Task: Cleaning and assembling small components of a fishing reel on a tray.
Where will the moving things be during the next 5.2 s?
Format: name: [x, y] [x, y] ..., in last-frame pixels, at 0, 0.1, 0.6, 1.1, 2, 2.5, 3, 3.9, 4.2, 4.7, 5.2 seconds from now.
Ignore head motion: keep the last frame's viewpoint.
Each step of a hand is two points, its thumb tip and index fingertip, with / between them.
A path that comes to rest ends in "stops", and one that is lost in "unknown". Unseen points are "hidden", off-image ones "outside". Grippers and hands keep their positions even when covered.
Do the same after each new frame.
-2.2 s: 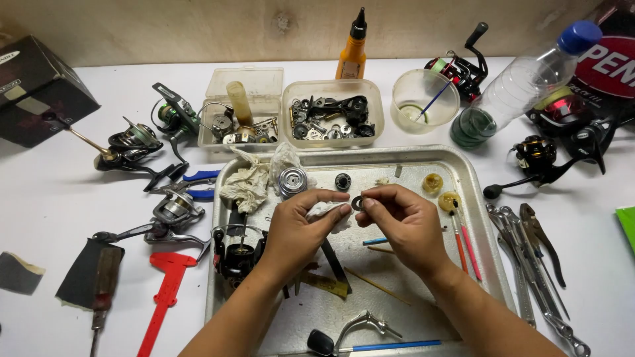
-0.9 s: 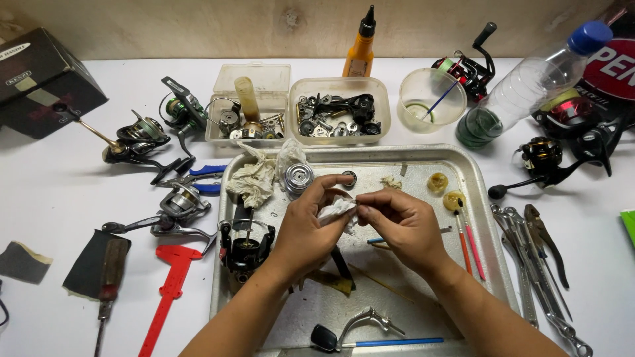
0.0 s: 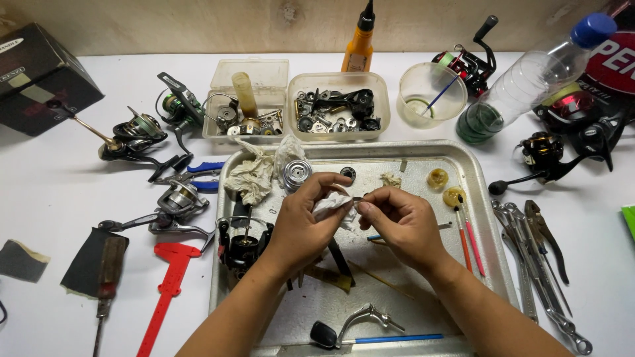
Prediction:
small metal washer: [357, 199] [356, 200] [359, 201] [382, 181] [362, 199] [356, 203] stops
crumpled white tissue: [333, 207] [334, 208] [337, 209] [265, 176] [234, 196] stops
left hand: [352, 207]/[352, 182] [354, 212]/[357, 183] [357, 211]/[360, 189] [279, 172]/[290, 157] [358, 205]/[360, 200] [352, 201]/[355, 209] [354, 210]/[352, 187] [353, 206]/[353, 199] [355, 205]/[355, 201] [350, 206]/[355, 202] [350, 208]/[355, 207]
right hand: [361, 207]/[358, 206] [361, 208]/[358, 211] [362, 202]/[359, 215] [388, 183]/[385, 174] [365, 205]/[365, 200] [365, 207]/[358, 196] [364, 207]/[363, 198] [363, 207]/[361, 199] [364, 206]/[361, 201] [365, 206]/[361, 200] [367, 211]/[363, 204]

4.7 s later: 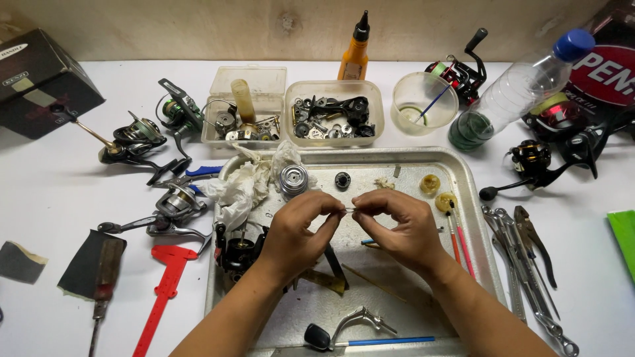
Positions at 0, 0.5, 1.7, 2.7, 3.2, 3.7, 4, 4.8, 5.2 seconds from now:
small metal washer: [349, 209] [352, 211] [367, 224] [363, 229] [362, 228] [365, 227] [347, 219] [309, 194] [307, 195]
left hand: [343, 210]/[347, 206] [343, 212]/[347, 211] [275, 192]/[284, 171] [275, 191]/[277, 173] [287, 196]/[296, 185] [348, 217]/[357, 199] [352, 224]/[355, 208] [302, 191]/[306, 185] [299, 191]/[303, 184]
right hand: [358, 210]/[353, 204] [359, 215]/[355, 208] [376, 221]/[378, 226] [387, 229]/[384, 224] [365, 234]/[367, 224] [371, 236]/[367, 226] [357, 220]/[348, 214] [416, 178]/[407, 169] [403, 171]/[398, 171]

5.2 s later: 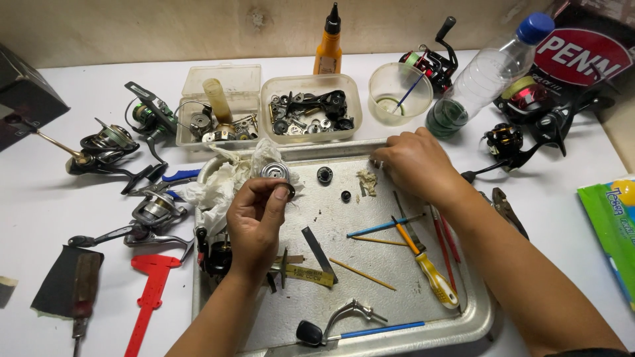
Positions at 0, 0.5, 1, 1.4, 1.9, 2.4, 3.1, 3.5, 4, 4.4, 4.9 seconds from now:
small metal washer: [289, 191] [290, 192] [293, 193] [318, 197] [327, 189] [333, 181] [335, 191] [334, 193] [332, 196] [326, 185] [331, 193]
small dark sandpaper piece: [376, 163] [368, 157] [371, 161] [349, 169] [326, 179] [333, 176] [312, 173] [317, 179] [328, 187] [323, 182] [328, 187]
left hand: [280, 188]/[284, 181] [283, 188]/[285, 182] [286, 190]/[288, 183] [314, 201]/[313, 184] [324, 192]/[325, 176] [330, 183]/[332, 175] [310, 180]/[310, 178] [316, 185]/[318, 181] [325, 194]/[326, 187] [316, 186]/[320, 182] [324, 194]/[329, 188]
right hand: [384, 162]/[380, 162] [374, 159]/[373, 161] [374, 155]/[372, 169] [353, 175]/[350, 176] [333, 179]/[326, 178] [336, 179]/[330, 172] [339, 181]/[341, 199] [337, 182]/[338, 198] [336, 180]/[333, 198] [336, 181]/[334, 199] [336, 192]/[342, 217]

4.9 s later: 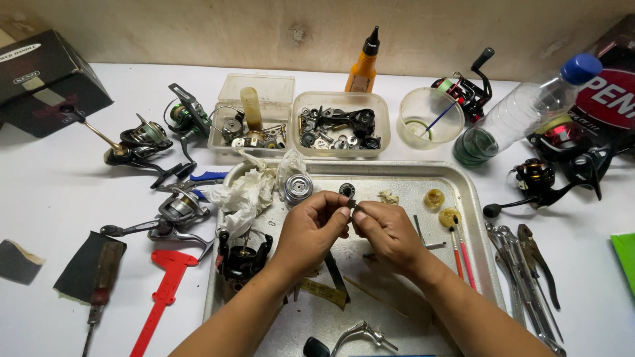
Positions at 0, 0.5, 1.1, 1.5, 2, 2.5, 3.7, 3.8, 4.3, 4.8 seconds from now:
small dark sandpaper piece: [351, 204] [352, 207] [351, 210] [351, 209] [353, 206] [331, 188] [351, 207] stops
left hand: [347, 211]/[352, 206] [349, 213]/[352, 207] [346, 212]/[351, 209] [348, 210]/[352, 209] [349, 212]/[355, 209] [331, 193]/[339, 190] [351, 210]/[352, 208] stops

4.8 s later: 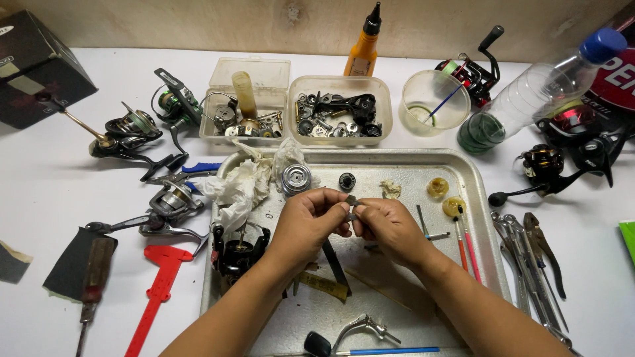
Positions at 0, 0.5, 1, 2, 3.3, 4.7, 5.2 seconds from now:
small metal washer: [352, 210] [354, 212] [353, 202] [362, 219] [363, 216] [360, 205] [360, 210]
small dark sandpaper piece: [351, 200] [353, 201] [349, 194] [359, 210] [361, 208] stops
left hand: [349, 206]/[354, 200] [349, 207]/[356, 203] [347, 199]/[348, 197] [356, 215]/[361, 213] [358, 214]/[362, 208] [355, 210]/[356, 201] [356, 212]/[360, 200]
right hand: [357, 207]/[356, 235] [360, 206]/[362, 234] [360, 197]/[366, 225] [363, 211]/[387, 230] [366, 204]/[385, 228] [367, 199]/[377, 228] [362, 204]/[374, 230]

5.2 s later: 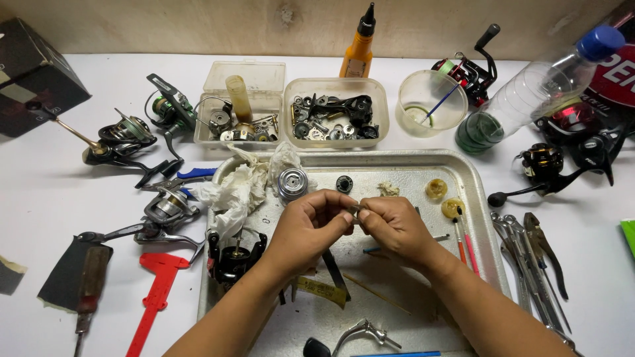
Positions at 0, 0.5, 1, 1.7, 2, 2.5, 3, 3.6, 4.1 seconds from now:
left hand: [353, 216]/[357, 204] [351, 215]/[354, 207] [351, 209]/[355, 201] [348, 205]/[352, 200] [348, 205]/[354, 199] [354, 212]/[357, 203] [354, 214]/[358, 203] [352, 210]/[353, 204] [350, 209]/[353, 208]

